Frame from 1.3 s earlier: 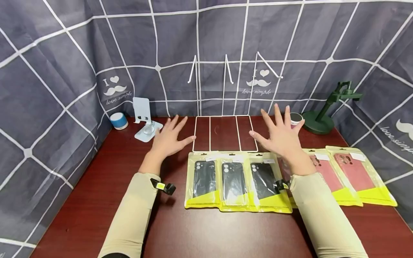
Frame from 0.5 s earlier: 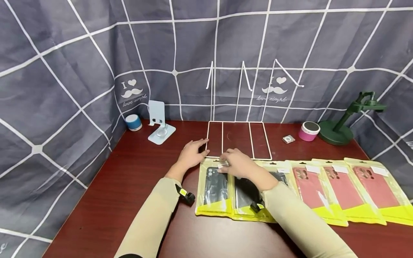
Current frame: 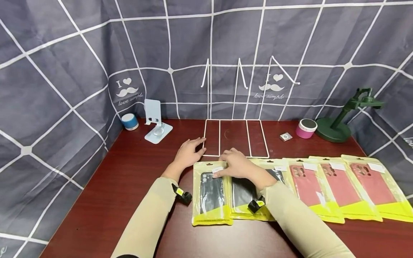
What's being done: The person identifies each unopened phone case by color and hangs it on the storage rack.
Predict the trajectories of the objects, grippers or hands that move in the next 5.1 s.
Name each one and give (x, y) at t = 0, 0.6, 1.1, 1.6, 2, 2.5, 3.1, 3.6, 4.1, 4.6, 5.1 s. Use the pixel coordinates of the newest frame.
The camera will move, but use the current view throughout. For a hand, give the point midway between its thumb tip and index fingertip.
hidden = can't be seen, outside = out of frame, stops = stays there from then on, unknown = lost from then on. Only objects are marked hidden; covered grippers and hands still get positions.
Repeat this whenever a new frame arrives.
black phone case in yellow package: (212, 193) (207, 186) (209, 143) (199, 116) (202, 114) (204, 107) (206, 100) (211, 95) (210, 94) stops
right hand: (218, 171) (216, 158) (218, 117) (214, 93) (218, 90) (214, 94) (215, 111) (223, 108) (223, 109) (227, 103) (223, 100)

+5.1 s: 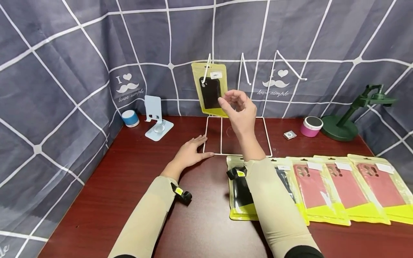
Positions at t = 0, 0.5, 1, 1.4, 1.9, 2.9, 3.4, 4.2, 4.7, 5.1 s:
right hand: (225, 98) (237, 125) (253, 149) (255, 156) (253, 160) (254, 164) (254, 159) stops

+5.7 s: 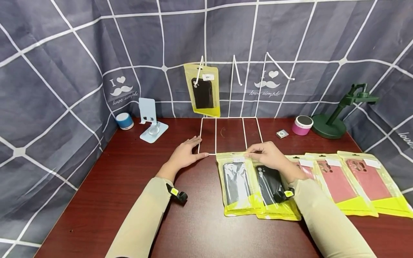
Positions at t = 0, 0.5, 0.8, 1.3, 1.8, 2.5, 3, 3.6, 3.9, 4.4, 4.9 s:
black phone case in yellow package: (237, 183) (237, 182) (237, 182) (234, 175) (220, 150) (191, 115) (195, 115) (197, 114) (197, 115) (197, 106) (195, 105)
right hand: (248, 156) (248, 155) (248, 154) (247, 145) (237, 127) (213, 89) (216, 88) (216, 89) (217, 89) (208, 97) (202, 108)

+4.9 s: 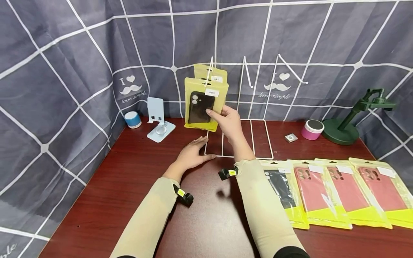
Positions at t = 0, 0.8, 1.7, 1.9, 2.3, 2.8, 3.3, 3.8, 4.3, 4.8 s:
black phone case in yellow package: (203, 106) (209, 101) (210, 101) (210, 101) (210, 101) (211, 98) stops
right hand: (210, 109) (219, 108) (219, 108) (220, 108) (220, 109) (221, 109) (228, 106) (242, 119) (272, 143) (281, 162)

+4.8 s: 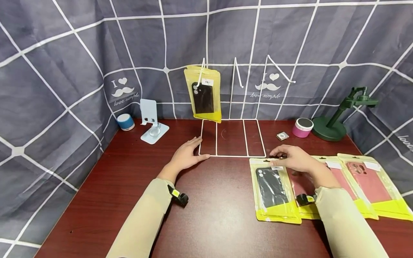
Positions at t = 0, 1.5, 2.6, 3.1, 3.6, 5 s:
black phone case in yellow package: (272, 188) (269, 178) (266, 174) (267, 174) (267, 170) (196, 117)
right hand: (273, 160) (275, 154) (277, 151) (277, 151) (279, 146) (213, 89)

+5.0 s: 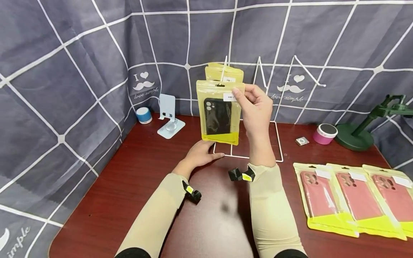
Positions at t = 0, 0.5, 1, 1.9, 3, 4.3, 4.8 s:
black phone case in yellow package: (219, 115) (219, 115) (219, 108) (220, 104) (223, 101) stops
right hand: (237, 88) (237, 89) (230, 95) (227, 108) (230, 108) (281, 128) (321, 163)

